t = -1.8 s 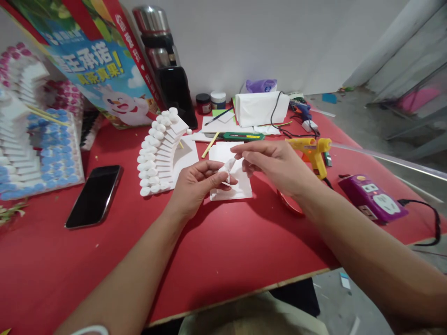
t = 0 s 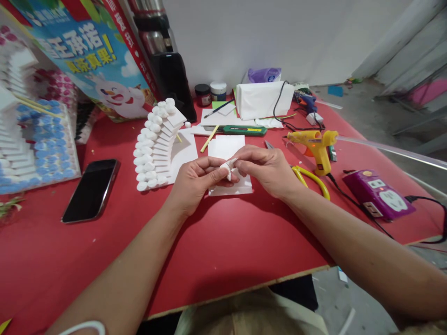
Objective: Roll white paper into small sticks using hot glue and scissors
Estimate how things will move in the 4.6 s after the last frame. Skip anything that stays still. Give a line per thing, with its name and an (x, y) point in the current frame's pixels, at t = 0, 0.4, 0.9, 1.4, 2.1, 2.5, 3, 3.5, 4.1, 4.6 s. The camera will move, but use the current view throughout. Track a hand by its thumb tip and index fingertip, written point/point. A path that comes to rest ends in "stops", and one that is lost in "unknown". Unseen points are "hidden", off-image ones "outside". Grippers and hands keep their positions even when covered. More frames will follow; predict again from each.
left hand: (230, 169)/(228, 167) (229, 166)/(228, 166) (230, 167)/(225, 167) (231, 169)/(224, 168) (232, 169)/(222, 169) (230, 170)/(220, 170) (230, 170)/(216, 170) (223, 159)/(212, 165) (233, 174)/(220, 173) (233, 174)/(222, 169)
right hand: (238, 165)/(232, 167) (238, 167)/(228, 166) (238, 168)/(225, 167) (238, 169)/(223, 169) (235, 174)/(220, 170) (234, 176)/(221, 171) (231, 176)/(218, 163) (233, 176)/(216, 159) (229, 171)/(238, 174) (229, 172)/(235, 177)

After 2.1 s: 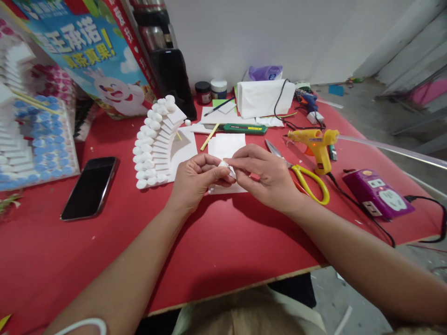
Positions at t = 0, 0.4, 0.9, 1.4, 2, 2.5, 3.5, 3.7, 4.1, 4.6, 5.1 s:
left hand: (232, 167)/(222, 168) (231, 169)/(220, 168) (230, 168)/(216, 168) (224, 158)/(213, 164) (233, 172)/(220, 171) (233, 172)/(222, 168) (240, 174)/(236, 172) (237, 171)/(235, 166) (226, 164)/(229, 162) (234, 170)/(235, 166) (234, 167)/(231, 169)
right hand: (235, 172)/(220, 168) (234, 174)/(221, 169) (231, 175)/(218, 161) (234, 174)/(216, 157) (229, 169)/(238, 173) (229, 170)/(235, 175) (229, 165)/(240, 172) (242, 146)/(243, 165) (237, 162)/(236, 157) (231, 169)/(231, 164) (232, 169)/(229, 169)

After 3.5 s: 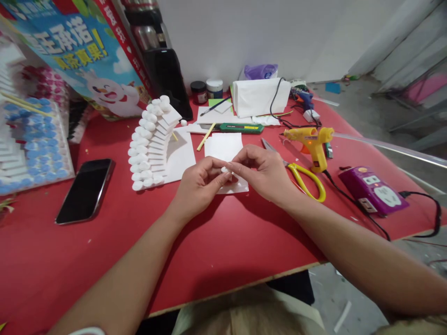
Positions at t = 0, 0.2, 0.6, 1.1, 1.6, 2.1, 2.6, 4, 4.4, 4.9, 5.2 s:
small rolled white paper piece: (225, 170) (229, 167) (222, 161) (224, 163) (226, 165) (218, 162) (224, 162) (239, 174) (240, 174) (242, 170) (244, 171)
scissors with red and yellow handles: (295, 171) (295, 171) (295, 171) (295, 171) (295, 171) (285, 171) (294, 173) (269, 194) (273, 197) (278, 195) (278, 195)
left hand: (235, 174)/(232, 171) (232, 171)/(231, 166) (221, 164)/(224, 162) (230, 170)/(230, 166) (229, 167)/(227, 169) (214, 165)/(217, 160) (223, 166)/(225, 162) (241, 176)/(239, 174) (243, 177)/(237, 174) (241, 178)/(238, 169) (241, 180)/(241, 171)
right hand: (224, 166)/(235, 172) (237, 146)/(239, 164) (232, 162)/(231, 157) (227, 170)/(226, 164) (228, 169)/(225, 169) (292, 179)/(298, 176) (293, 184)/(290, 167) (252, 217)/(267, 190) (260, 208)/(269, 194) (264, 231)/(273, 186) (260, 229)/(271, 188)

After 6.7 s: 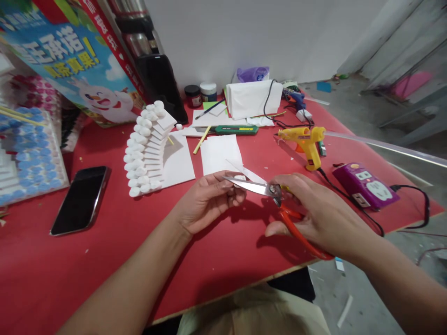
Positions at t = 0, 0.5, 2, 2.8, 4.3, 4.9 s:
small rolled white paper piece: (239, 181) (239, 182) (236, 177) (239, 179) (239, 180) (231, 171)
scissors with red and yellow handles: (278, 195) (278, 199) (269, 197) (282, 188) (273, 198) (278, 167)
left hand: (237, 185)/(244, 180) (239, 186)/(242, 183) (240, 188)/(233, 173) (243, 184)/(238, 174) (244, 185)/(237, 176) (232, 172)/(234, 166)
right hand: (264, 228)/(272, 189) (266, 228)/(272, 190) (251, 221)/(264, 192) (266, 218)/(274, 180) (259, 215)/(268, 188) (277, 174)/(282, 167)

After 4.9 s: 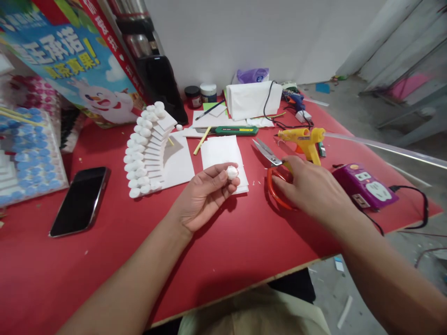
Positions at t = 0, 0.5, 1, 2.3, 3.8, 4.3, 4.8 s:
small rolled white paper piece: (232, 172) (228, 168) (219, 164) (225, 167) (236, 176) (232, 171) (233, 172)
scissors with red and yellow handles: (278, 167) (275, 185) (275, 185) (290, 173) (284, 178) (271, 187) (265, 190)
left hand: (233, 173)/(235, 166) (232, 171)/(230, 163) (219, 164)/(222, 162) (221, 171)/(226, 164) (235, 183)/(235, 169) (232, 176)/(228, 169) (235, 178)/(229, 168)
right hand: (278, 175)/(283, 168) (254, 146)/(259, 160) (251, 141)/(256, 150) (282, 184)/(281, 169) (269, 193)/(276, 173) (254, 214)/(263, 181) (248, 219)/(259, 184)

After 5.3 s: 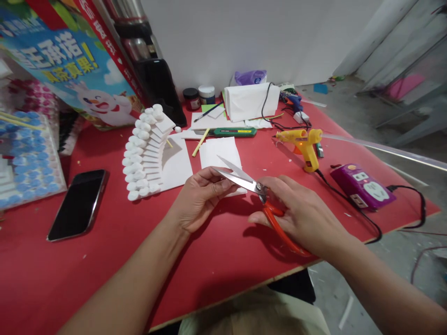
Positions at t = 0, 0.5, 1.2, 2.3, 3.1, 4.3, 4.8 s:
scissors with red and yellow handles: (263, 194) (266, 196) (267, 196) (282, 187) (278, 176) stops
white paper sheet: (219, 154) (219, 154) (219, 154) (219, 154) (219, 154) (258, 116) (222, 149)
left hand: (235, 182)/(229, 174) (233, 183)/(231, 178) (233, 185)/(235, 176) (234, 185)/(238, 181) (181, 170)/(184, 174) (212, 170)/(216, 172) (211, 167)/(200, 144)
right hand: (250, 214)/(257, 188) (252, 223)/(260, 187) (252, 225)/(262, 187) (269, 196)/(277, 186) (236, 154)/(233, 164) (270, 113)/(273, 120) (242, 139)/(253, 145)

